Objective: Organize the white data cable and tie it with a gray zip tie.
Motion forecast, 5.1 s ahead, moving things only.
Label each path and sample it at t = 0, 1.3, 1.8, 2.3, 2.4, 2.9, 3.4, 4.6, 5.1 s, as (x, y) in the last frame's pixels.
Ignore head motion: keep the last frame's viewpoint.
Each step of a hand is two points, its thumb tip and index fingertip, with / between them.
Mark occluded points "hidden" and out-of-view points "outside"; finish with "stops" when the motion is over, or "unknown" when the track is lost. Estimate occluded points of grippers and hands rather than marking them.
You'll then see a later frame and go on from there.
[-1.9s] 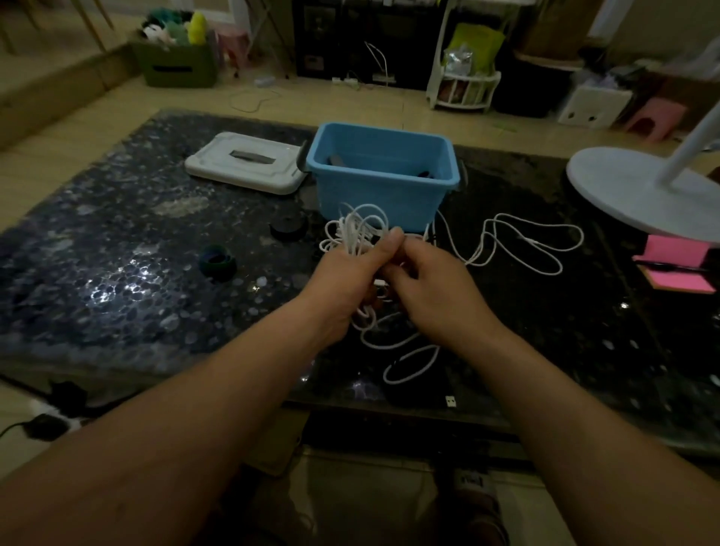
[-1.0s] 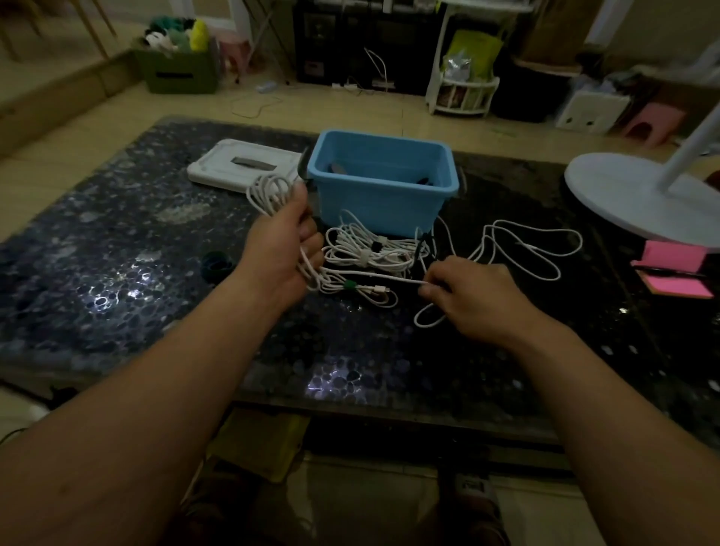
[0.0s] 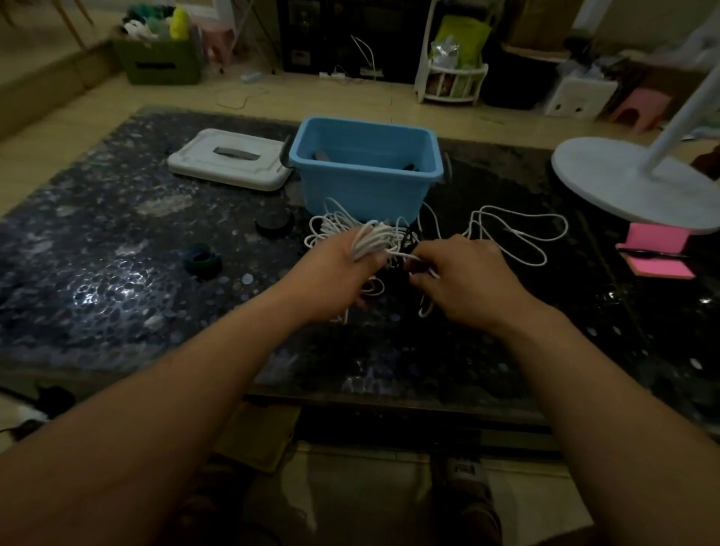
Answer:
white data cable: (369, 250) (314, 216) (333, 242) (326, 243) (295, 224) (327, 241) (344, 256) (374, 253) (384, 231)
left hand: (386, 251)/(389, 259) (344, 209)/(324, 223) (368, 213)/(357, 241) (317, 193)/(350, 216) (273, 175)/(299, 199) (354, 209)/(355, 239) (382, 246)/(379, 262) (402, 270)/(397, 283) (385, 263)/(382, 286)
right hand: (411, 272)/(411, 271) (465, 288)/(433, 244) (410, 211)/(406, 227) (359, 253)/(358, 258) (369, 250)/(369, 258) (398, 246)/(400, 258) (402, 247)/(398, 252) (357, 235)/(353, 218) (370, 191)/(372, 210)

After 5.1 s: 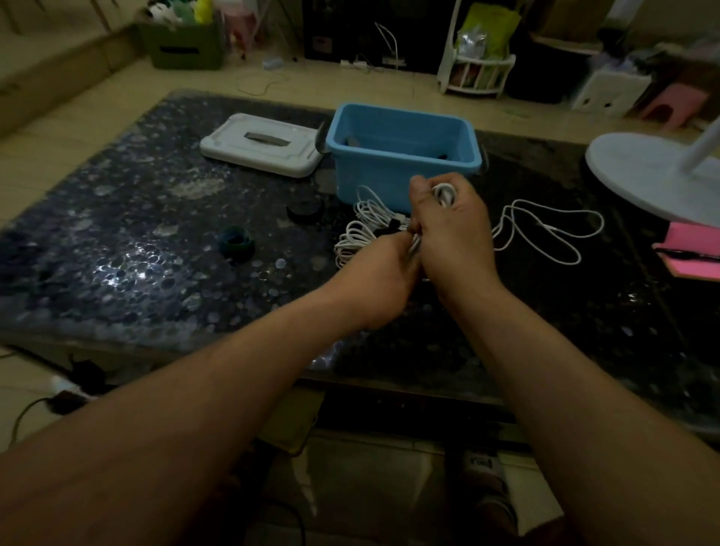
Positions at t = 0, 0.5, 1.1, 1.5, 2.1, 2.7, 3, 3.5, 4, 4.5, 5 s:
white data cable: (428, 220) (266, 183) (148, 148) (151, 140) (327, 208) (372, 221) (379, 216) (384, 207) (376, 206) (377, 214) (383, 199)
dark gray cable tie: (305, 211) (305, 211) (305, 211) (298, 204) (359, 210) (361, 218) (362, 221) (373, 219) (367, 215) (366, 223) (377, 220)
left hand: (425, 252)/(422, 275) (283, 187)/(281, 217) (172, 153)/(182, 178) (177, 145)/(187, 170) (338, 227)/(340, 244) (373, 249)/(388, 259) (360, 221)/(383, 230) (362, 206)/(392, 213) (358, 198)/(388, 208) (368, 207)/(392, 222) (369, 202)/(373, 231)
right hand: (415, 179)/(416, 198) (356, 290)/(365, 280) (293, 255)/(291, 261) (301, 215)/(307, 214) (365, 224)/(366, 227) (364, 239)/(362, 253) (374, 225)/(365, 238) (381, 226)/(377, 233) (380, 228)/(362, 226) (376, 228)/(366, 223) (379, 226)/(374, 230)

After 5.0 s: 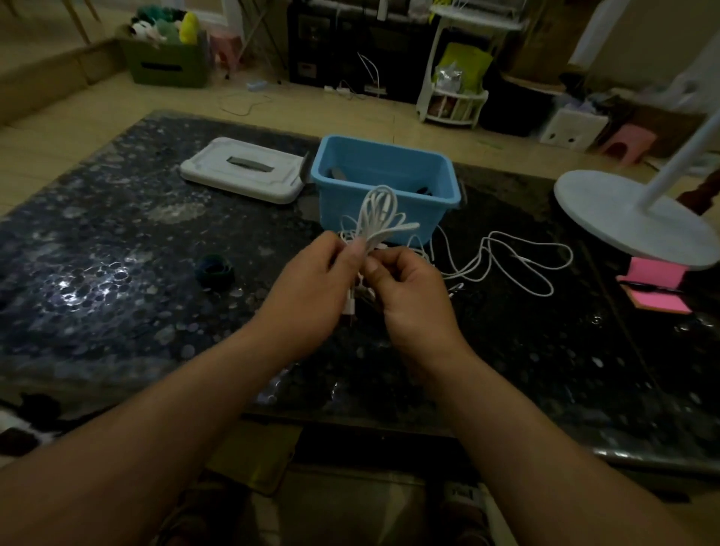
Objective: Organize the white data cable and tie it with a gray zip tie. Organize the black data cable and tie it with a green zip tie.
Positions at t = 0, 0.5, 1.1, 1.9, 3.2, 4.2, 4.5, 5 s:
white data cable: (369, 236) (370, 248) (365, 242) (382, 243) (351, 201) (386, 259) stops
black data cable: hidden hidden hidden hidden hidden (497, 305) (485, 288) (453, 265)
dark gray cable tie: (362, 257) (360, 258) (361, 250) (372, 253) (376, 201) (382, 257) stops
left hand: (355, 240)/(359, 267) (369, 258)/(355, 279) (357, 235)/(366, 277) (364, 241)/(370, 270) (294, 195)/(306, 210) (484, 361)/(453, 340) (454, 286)/(457, 305) (402, 269)/(416, 293)
right hand: (364, 262)/(359, 265) (373, 267)/(362, 277) (367, 253)/(354, 259) (375, 260)/(366, 256) (373, 214)/(380, 208) (526, 314)/(531, 331) (517, 273)/(514, 296) (499, 265)/(495, 272)

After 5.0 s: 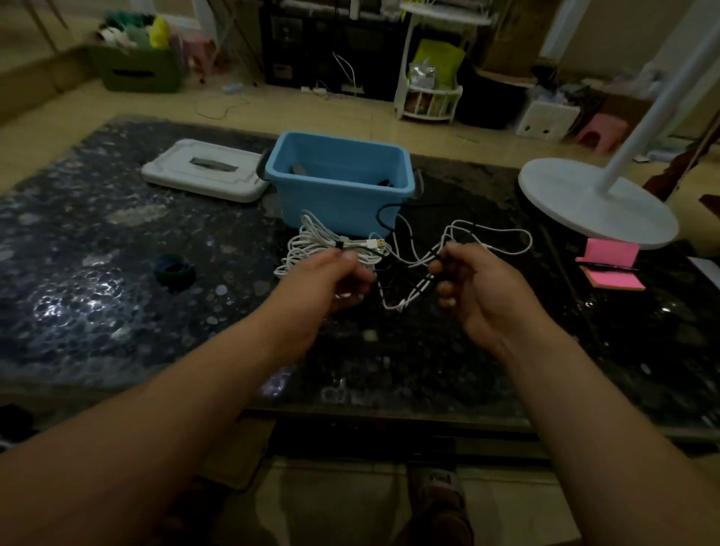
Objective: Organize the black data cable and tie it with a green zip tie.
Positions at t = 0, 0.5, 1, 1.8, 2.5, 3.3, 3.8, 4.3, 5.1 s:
black data cable: (399, 250) (346, 245) (343, 277) (313, 257) (337, 286) (316, 254) (204, 205) (323, 261) (274, 238)
left hand: (351, 257)/(364, 279) (315, 231)/(294, 228) (347, 289)/(342, 305) (332, 249)/(341, 265) (358, 303)/(344, 323) (338, 255)/(348, 269) (241, 189)/(233, 220) (348, 265)/(338, 297) (298, 216)/(317, 238)
right hand: (444, 248)/(439, 255) (440, 250)/(431, 249) (435, 221)/(419, 236) (323, 305)/(325, 308) (350, 261)/(360, 264) (342, 240)/(336, 242) (338, 273)/(349, 292) (352, 243)/(353, 264) (312, 281)/(330, 276)

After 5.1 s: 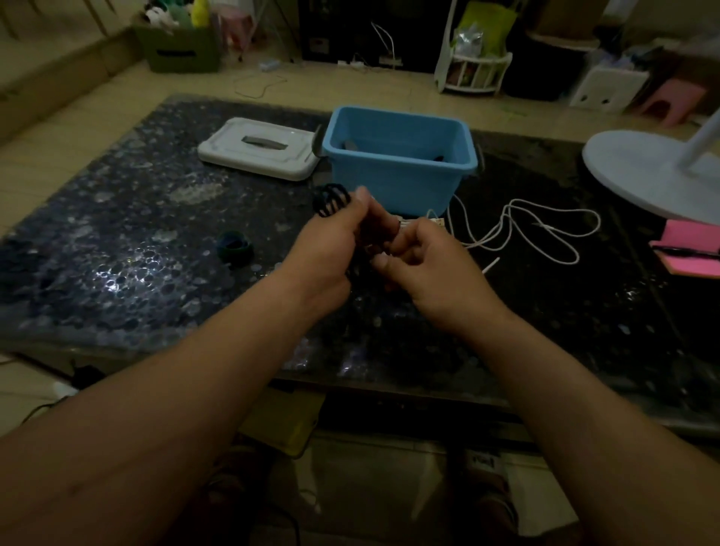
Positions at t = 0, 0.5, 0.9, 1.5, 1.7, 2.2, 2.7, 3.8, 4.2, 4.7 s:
black data cable: (341, 216) (290, 180) (390, 254) (345, 217) (343, 228) (343, 210) (376, 234) (402, 239) (394, 246) (335, 262)
left hand: (365, 194)/(385, 216) (322, 166)/(324, 200) (417, 264)/(398, 288) (388, 189)/(382, 222) (362, 183)/(374, 228) (378, 216)/(372, 219) (395, 240)/(385, 264) (404, 266)/(407, 249) (399, 254)/(400, 267) (338, 281)/(344, 279)
right hand: (377, 261)/(395, 256) (409, 275)/(426, 288) (411, 239)/(417, 262) (392, 244)/(393, 267) (378, 255)/(372, 275) (403, 243)/(408, 266) (423, 238)/(417, 251) (382, 227)/(398, 241) (393, 224)/(393, 243) (318, 224)/(337, 255)

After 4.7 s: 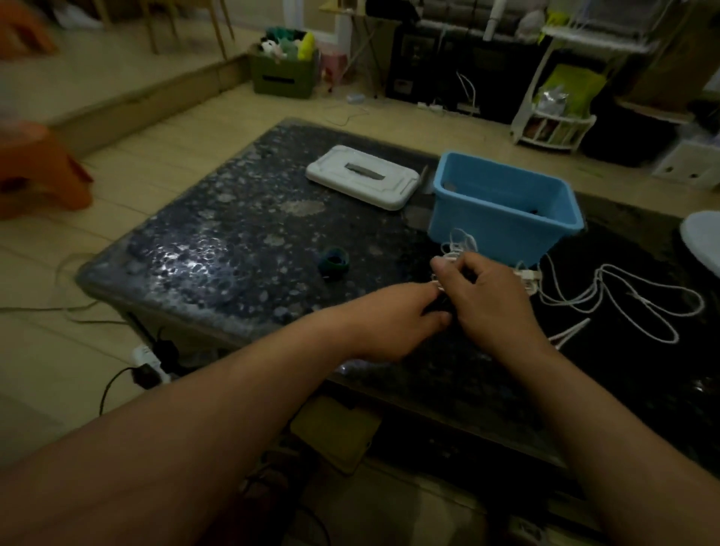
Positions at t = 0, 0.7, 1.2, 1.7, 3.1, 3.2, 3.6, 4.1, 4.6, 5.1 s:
black data cable: (444, 295) (306, 236) (352, 260) (355, 227) (494, 256) (497, 257) (502, 246) (526, 243) (531, 244) (544, 241)
green cable tie: (332, 263) (331, 258) (423, 234) (470, 252) (469, 264) (473, 264) (486, 261) (504, 253) (507, 255) (519, 253)
blue rolled cable tie: (331, 259) (323, 261) (374, 281) stops
left hand: (448, 313)/(447, 313) (321, 257)/(320, 255) (350, 281)/(350, 291) (363, 244)/(358, 258) (484, 288)/(498, 299) (491, 293)/(493, 307) (484, 248)/(490, 272) (493, 247)/(518, 243) (508, 240)/(520, 235) (516, 266)/(513, 251)
right hand: (436, 257)/(447, 289) (334, 264)/(337, 264) (424, 240)/(424, 241) (470, 267)/(466, 267) (484, 266)/(478, 284) (488, 268)/(484, 287) (500, 262)/(491, 277) (518, 266)/(505, 255) (520, 267)/(513, 274) (519, 256)/(512, 269)

